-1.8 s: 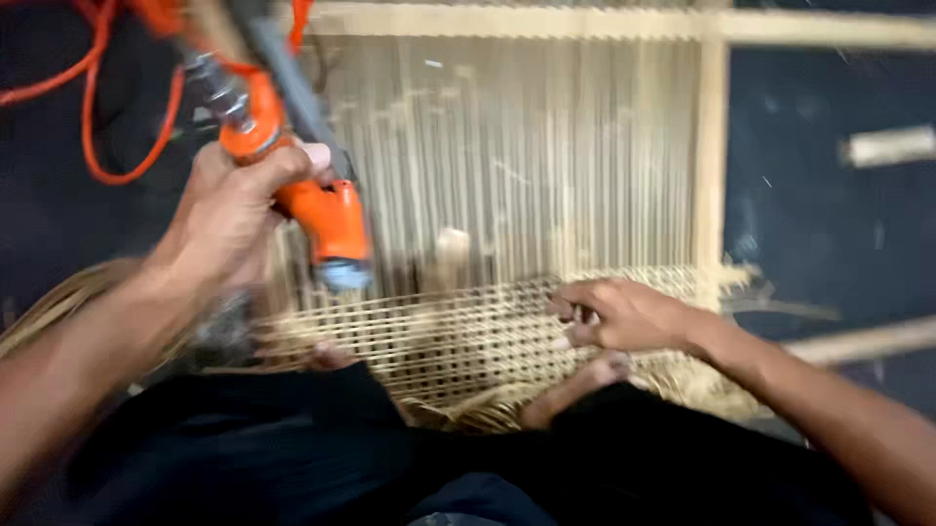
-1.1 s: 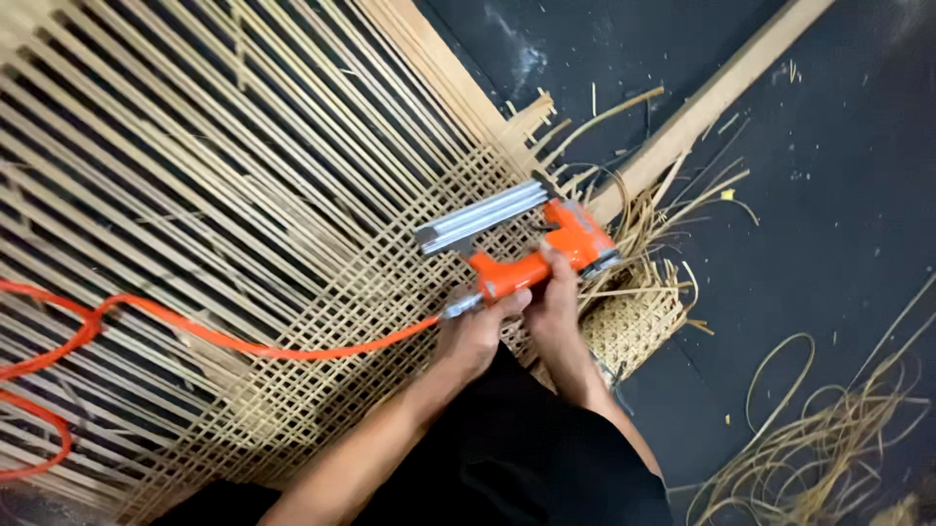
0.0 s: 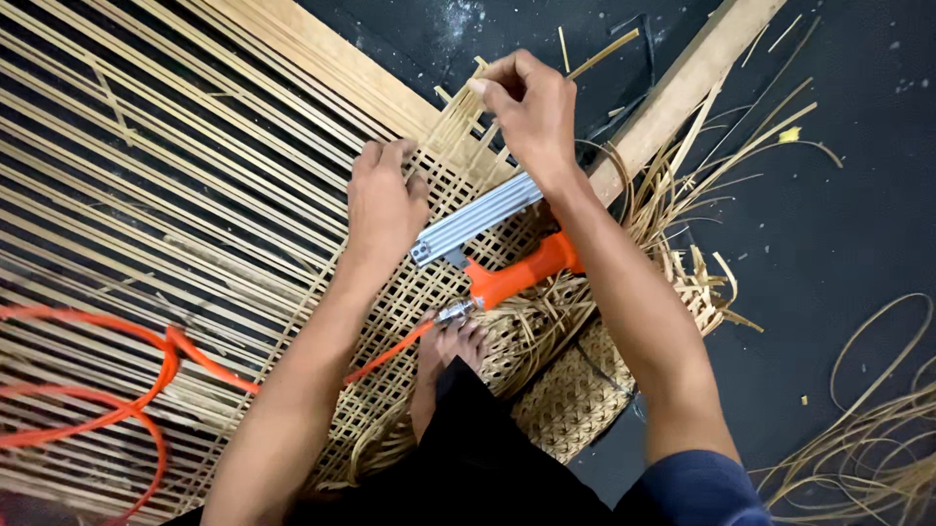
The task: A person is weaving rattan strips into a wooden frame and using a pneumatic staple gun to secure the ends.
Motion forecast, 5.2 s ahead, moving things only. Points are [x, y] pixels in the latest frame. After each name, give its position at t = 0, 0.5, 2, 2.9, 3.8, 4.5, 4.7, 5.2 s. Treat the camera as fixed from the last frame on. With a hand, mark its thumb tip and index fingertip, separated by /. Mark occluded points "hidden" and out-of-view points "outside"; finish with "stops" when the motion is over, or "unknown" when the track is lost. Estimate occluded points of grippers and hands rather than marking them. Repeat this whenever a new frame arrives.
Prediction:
orange pneumatic staple gun: [515, 248] [515, 248] [515, 248] [515, 248] [542, 241] [468, 169] stops
left hand: [416, 178]/[411, 144] [409, 183]/[420, 147] [429, 140]/[429, 131] [411, 136]/[415, 129] [419, 130]/[416, 133] [400, 139]/[414, 123] stops
right hand: [477, 84]/[483, 85] [413, 108]/[427, 120] [431, 90]/[437, 107] [526, 284]/[533, 275] [547, 251]/[579, 227] [465, 169]/[475, 213] [465, 167]/[473, 209] [464, 159]/[480, 187]

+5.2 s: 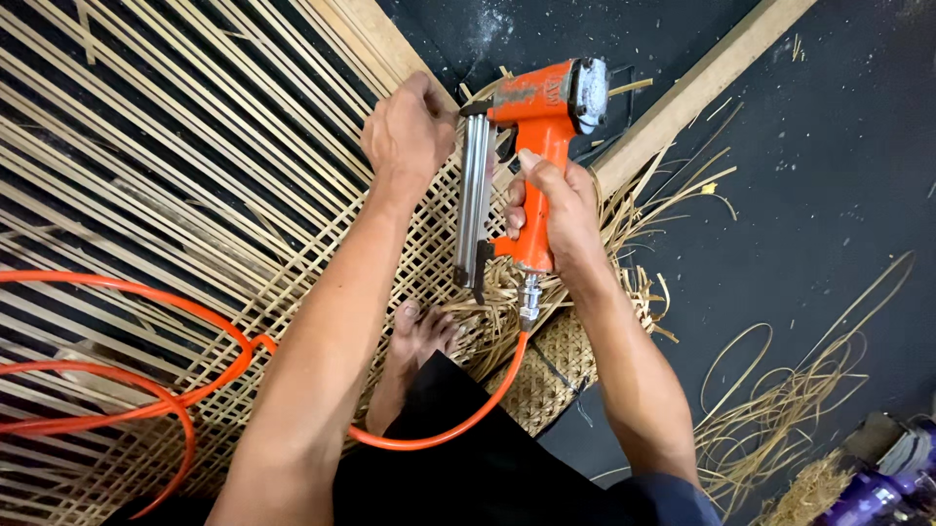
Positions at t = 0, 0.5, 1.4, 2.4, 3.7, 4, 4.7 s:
orange pneumatic staple gun: [526, 161] [519, 153] [485, 239] outside outside hidden hidden
left hand: [428, 123]/[440, 114] [432, 119]/[437, 113] [429, 226]/[432, 213] outside outside unknown
right hand: [522, 155]/[526, 184] [510, 152]/[518, 162] [486, 241]/[477, 254] outside outside outside outside

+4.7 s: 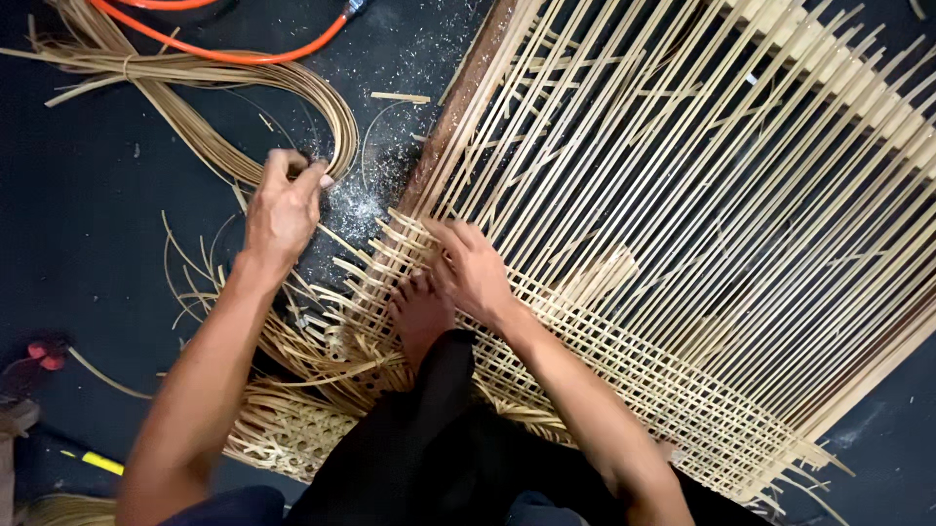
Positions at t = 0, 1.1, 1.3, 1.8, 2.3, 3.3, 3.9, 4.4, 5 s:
long thin rattan strip: [336, 238] [355, 213] [392, 264] [454, 159] [425, 179] [418, 202] [387, 152] [401, 155] [410, 156]
left hand: [325, 185]/[324, 175] [337, 230]/[335, 229] [329, 252]/[337, 253] [256, 225]/[267, 219] [391, 240]/[401, 223] [395, 188]/[397, 191] [393, 153]/[387, 155] [399, 155]/[390, 155] [410, 157]/[406, 159]
right hand: [430, 258]/[425, 234] [383, 255]/[375, 204] [461, 270]/[441, 263] [529, 211]/[521, 208] [438, 231]/[427, 233] [446, 223]/[442, 218] [406, 207]/[435, 179] [434, 204]/[435, 182] [434, 209]/[433, 185]

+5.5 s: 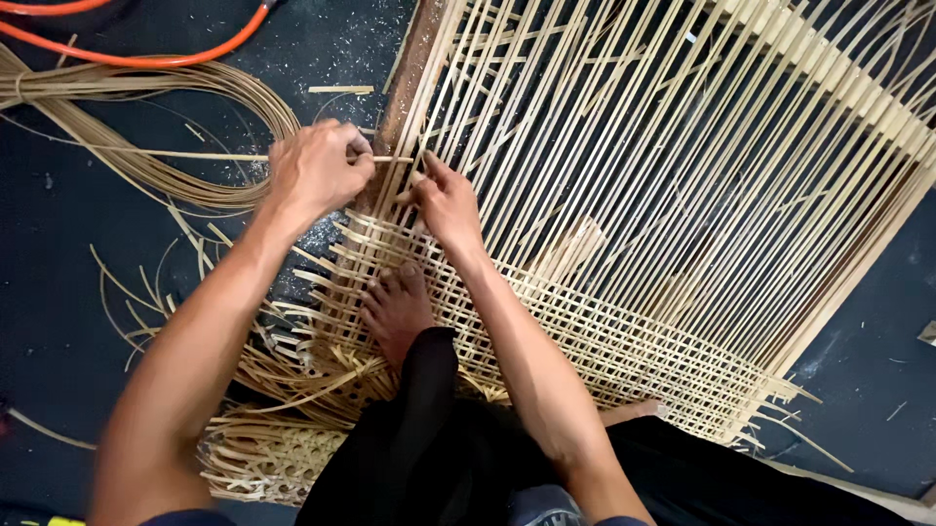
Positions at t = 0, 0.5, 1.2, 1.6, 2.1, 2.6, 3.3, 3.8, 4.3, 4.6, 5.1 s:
long thin rattan strip: [373, 158] [387, 154] [385, 156] [405, 162] [391, 162] [416, 159] [406, 157] [414, 158] [427, 166] [449, 175] [463, 181]
left hand: [366, 161]/[363, 161] [374, 160]/[379, 155] [359, 164]/[355, 162] [378, 166]/[383, 162] [339, 161]/[340, 159] [367, 158]/[367, 157] [357, 152]/[353, 150] [362, 152]/[357, 150] [358, 158]/[355, 154] [384, 158]/[378, 155] [392, 160]/[385, 156]
right hand: [411, 179]/[421, 158] [419, 170]/[421, 169] [438, 158]/[438, 160] [457, 188]/[459, 189] [452, 171]/[461, 173] [468, 180]/[464, 177] [471, 172]/[468, 172] [478, 178]/[480, 172] [497, 190]/[509, 184] [509, 208]/[511, 210] [527, 213]/[526, 215]

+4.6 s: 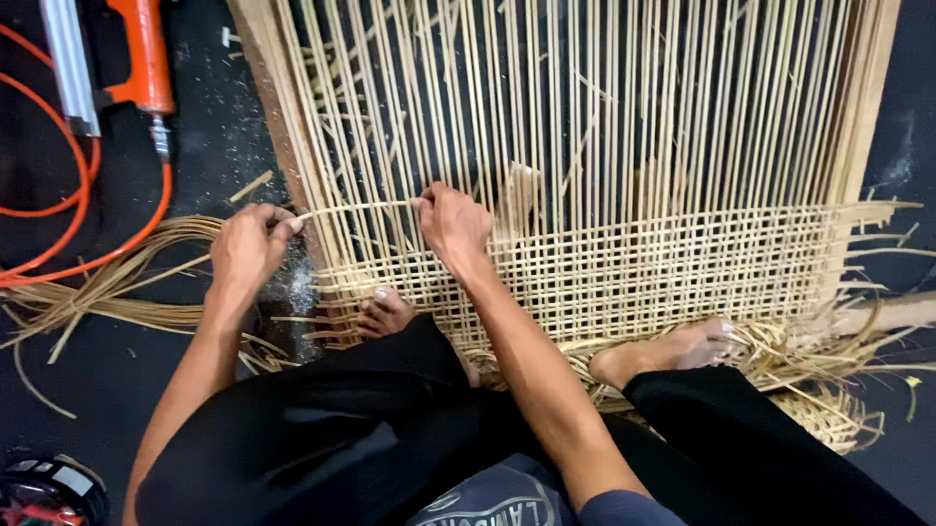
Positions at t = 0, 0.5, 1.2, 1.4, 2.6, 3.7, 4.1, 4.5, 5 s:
long thin rattan strip: [351, 207] [365, 205] [377, 202] [369, 198] [387, 191] [404, 185] [411, 184] [425, 177] [409, 183]
left hand: [291, 225]/[289, 225] [298, 223]/[296, 222] [300, 218]/[296, 221] [280, 222]/[280, 225] [288, 219]/[283, 222] [287, 219]/[284, 225] [290, 218]/[286, 223] [312, 207]/[304, 212] [279, 222]/[274, 228]
right hand: [418, 204]/[425, 203] [435, 199]/[441, 199] [454, 176]/[469, 181] [443, 166]/[468, 143] [482, 149]/[499, 136] [536, 144]/[540, 143] [531, 144]/[540, 147] [551, 156]/[550, 166] [541, 138]/[560, 138]

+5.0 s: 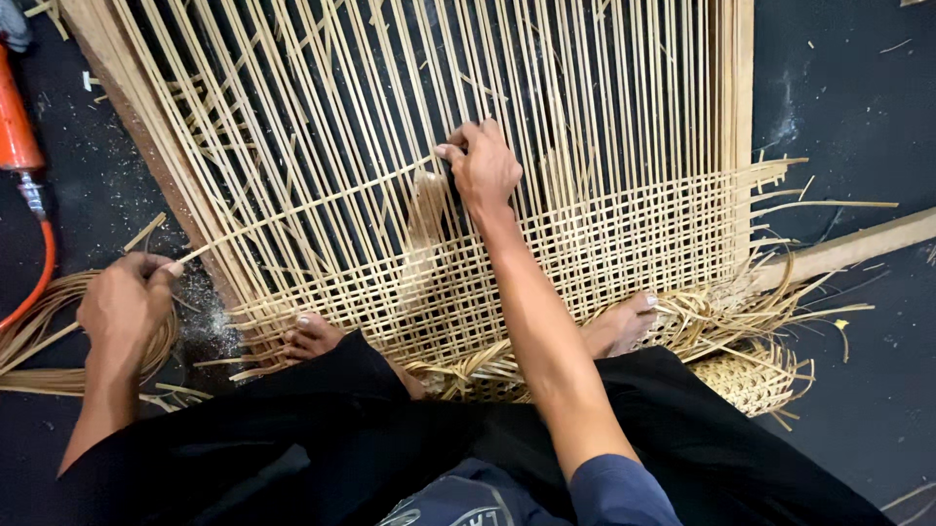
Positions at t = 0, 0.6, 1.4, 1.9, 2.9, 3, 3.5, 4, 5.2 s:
long thin rattan strip: [307, 206] [331, 193] [336, 193] [355, 186] [349, 191] [350, 190] [353, 191] stops
left hand: [172, 265]/[170, 271] [196, 246]/[192, 255] [179, 255]/[185, 256] [209, 238]/[208, 245] [183, 257]/[176, 262] [186, 256]/[181, 260] [183, 258]/[176, 262] [194, 255]/[190, 256] [183, 264]/[180, 267]
right hand: [436, 144]/[455, 141] [465, 154]/[475, 159] [486, 150]/[490, 155] [500, 152]/[508, 161] [506, 128]/[531, 119] [509, 129]/[535, 113] [521, 128]/[524, 117] [527, 135]/[533, 141] [550, 103]/[555, 76]

